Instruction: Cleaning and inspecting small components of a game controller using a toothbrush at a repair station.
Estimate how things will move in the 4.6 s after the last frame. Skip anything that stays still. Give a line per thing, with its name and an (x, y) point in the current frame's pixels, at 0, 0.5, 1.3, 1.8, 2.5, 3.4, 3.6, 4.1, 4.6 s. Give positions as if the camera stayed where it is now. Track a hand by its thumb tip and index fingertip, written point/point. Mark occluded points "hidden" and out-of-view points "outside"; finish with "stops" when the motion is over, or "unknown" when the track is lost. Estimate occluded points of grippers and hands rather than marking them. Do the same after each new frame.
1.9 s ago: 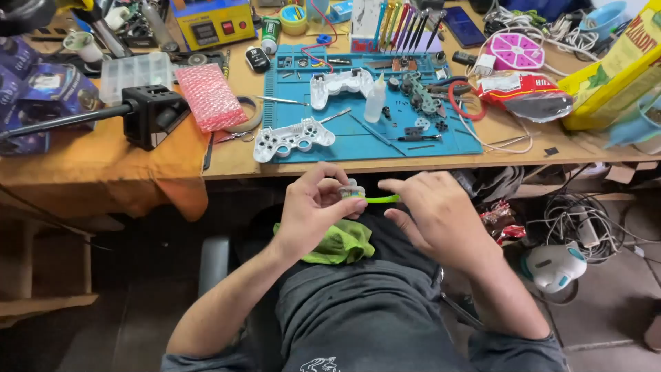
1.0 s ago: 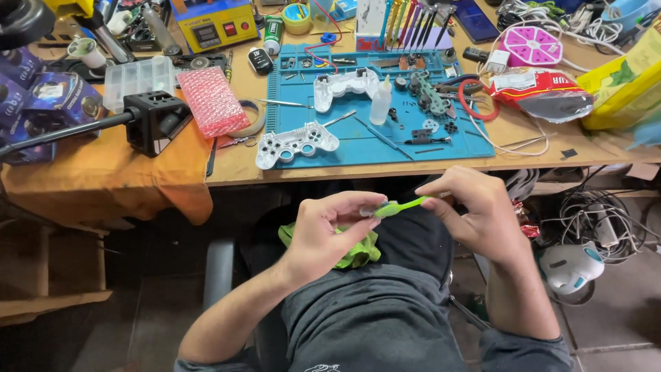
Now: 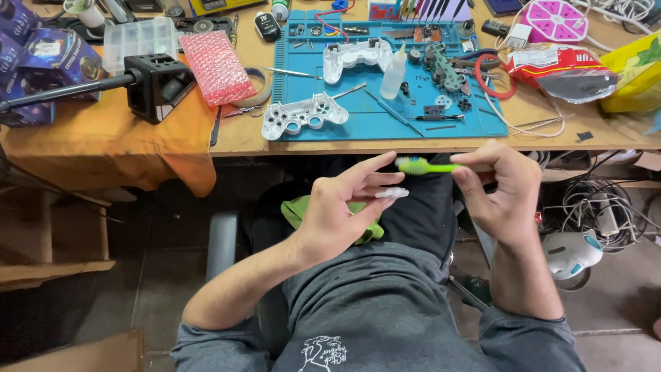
green toothbrush: (443, 168) (432, 174) (435, 186) (442, 161) (412, 187) (429, 190) (430, 160) (419, 176) (428, 160)
translucent rubber button pad: (393, 193) (393, 190) (383, 180) (376, 171) (386, 182) (388, 188) (389, 188) (386, 180) (385, 181)
left hand: (388, 200)/(396, 155) (392, 206)/(396, 161) (387, 195)/(383, 154) (380, 186)/(377, 149) (389, 199)/(392, 163) (386, 200)/(393, 168) (390, 201)/(394, 166) (390, 197)/(394, 163) (387, 194)/(389, 159)
right hand: (454, 169)/(452, 161) (442, 170)/(441, 166) (449, 184)/(450, 176) (451, 166)/(459, 162) (418, 183)/(418, 176) (438, 184)/(436, 180) (445, 160)/(444, 154) (428, 176)/(430, 166) (440, 164)/(441, 155)

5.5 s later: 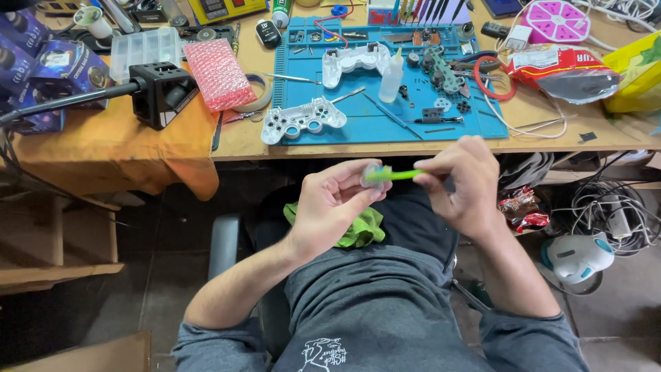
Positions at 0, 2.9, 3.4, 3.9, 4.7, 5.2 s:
green toothbrush: (409, 175) hidden hidden (380, 215) (387, 131) (379, 193)
translucent rubber button pad: (374, 178) hidden hidden hidden (359, 138) (364, 183)
right hand: (415, 183)/(420, 172) outside outside outside (386, 140)/(378, 121) (384, 191)/(388, 186)

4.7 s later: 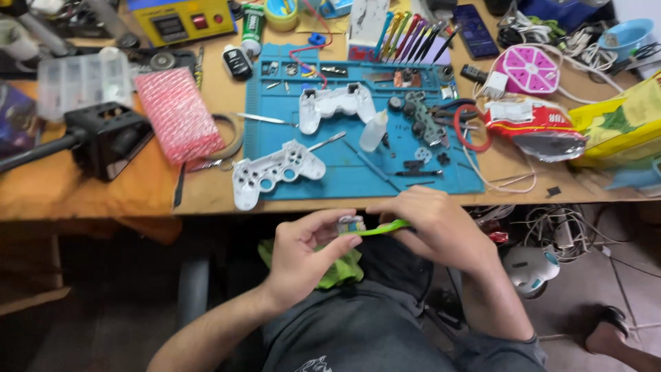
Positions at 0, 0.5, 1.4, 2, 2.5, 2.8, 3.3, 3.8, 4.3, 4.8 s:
green toothbrush: (384, 228) (378, 298) (412, 280) (400, 276) (388, 289) (385, 291) (401, 274) (380, 184) (363, 184) (363, 184)
translucent rubber button pad: (351, 223) (360, 289) (365, 279) (357, 271) (360, 272) (360, 273) (366, 280) (310, 234) (335, 230) (364, 223)
left hand: (359, 238)/(354, 210) (369, 306)/(370, 278) (368, 301)/(371, 267) (366, 294)/(367, 259) (365, 289)/(367, 260) (364, 285)/(365, 258) (370, 294)/(372, 270) (317, 243)/(320, 224) (337, 234)/(343, 224) (342, 239)/(344, 238)
right hand: (381, 230)/(373, 208) (380, 295)/(385, 289) (403, 288)/(412, 282) (412, 279)/(422, 270) (393, 284)/(402, 279) (387, 285)/(396, 281) (406, 269)/(414, 264) (395, 188)/(385, 180) (364, 223)/(359, 209) (373, 221)/(373, 222)

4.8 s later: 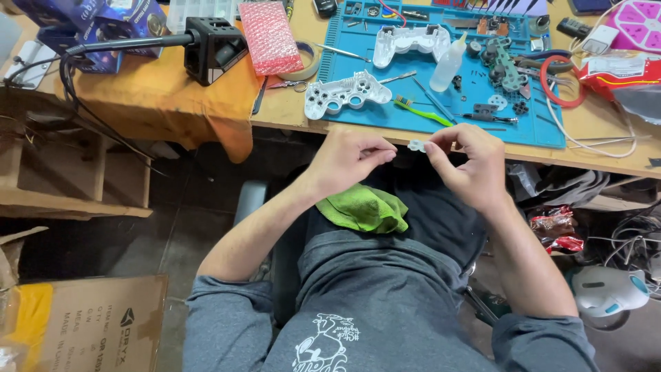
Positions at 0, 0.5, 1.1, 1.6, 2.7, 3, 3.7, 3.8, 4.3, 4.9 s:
translucent rubber button pad: (417, 146) (415, 144) (414, 153) (419, 150) (409, 179) (407, 181) (409, 180) (409, 180) (409, 178) (408, 171)
white controller front shell: (347, 93) (347, 93) (346, 96) (346, 95) (429, 205) (429, 204) (431, 205) (431, 206) (432, 203) (430, 190)
left hand: (393, 154)/(395, 153) (332, 135)/(311, 69) (326, 128)/(309, 68) (324, 124)/(303, 63) (395, 228)/(422, 143) (396, 227)/(421, 142) (396, 230)/(422, 142) (396, 230)/(422, 142) (395, 231)/(420, 136) (397, 222)/(413, 128)
right hand: (426, 145)/(427, 144) (427, 150)/(426, 147) (426, 160)/(425, 162) (424, 157)/(429, 160) (426, 192)/(425, 192) (425, 192)/(424, 196) (424, 191)/(421, 196) (425, 190)/(422, 194) (432, 186)/(424, 187) (428, 221)/(424, 173)

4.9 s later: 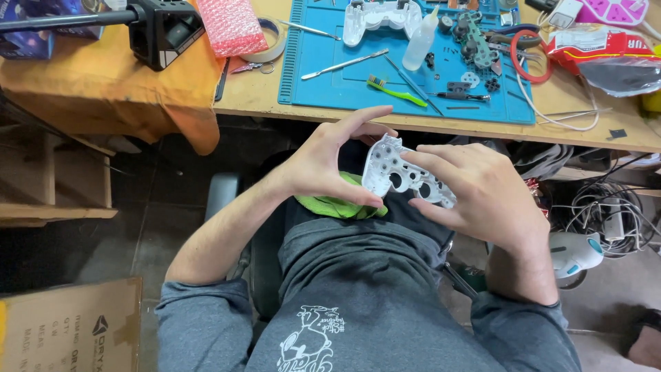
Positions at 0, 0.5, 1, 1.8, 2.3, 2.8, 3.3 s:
right hand: (409, 205)/(403, 156) (412, 198)/(400, 160) (410, 200)/(385, 170) (410, 199)/(389, 168) (413, 200)/(382, 163) (409, 198)/(390, 154) outside

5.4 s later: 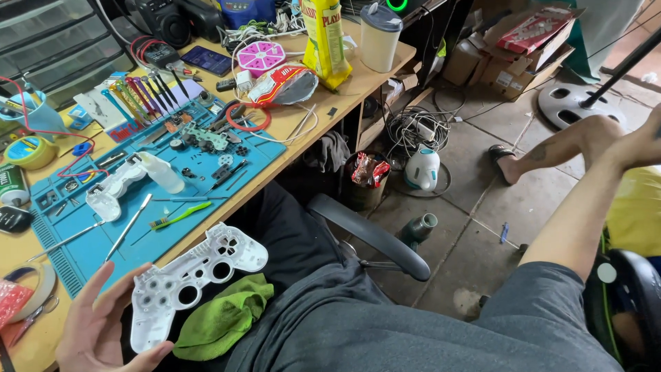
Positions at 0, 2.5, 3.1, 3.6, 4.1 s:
translucent rubber button pad: (154, 290) (159, 287) (159, 286) (179, 281) (155, 292)
white controller front shell: (198, 275) (195, 269) (187, 273) (186, 277) (184, 278)
left hand: (172, 346)/(115, 263) (193, 330)/(120, 260) (196, 323)/(126, 259) stops

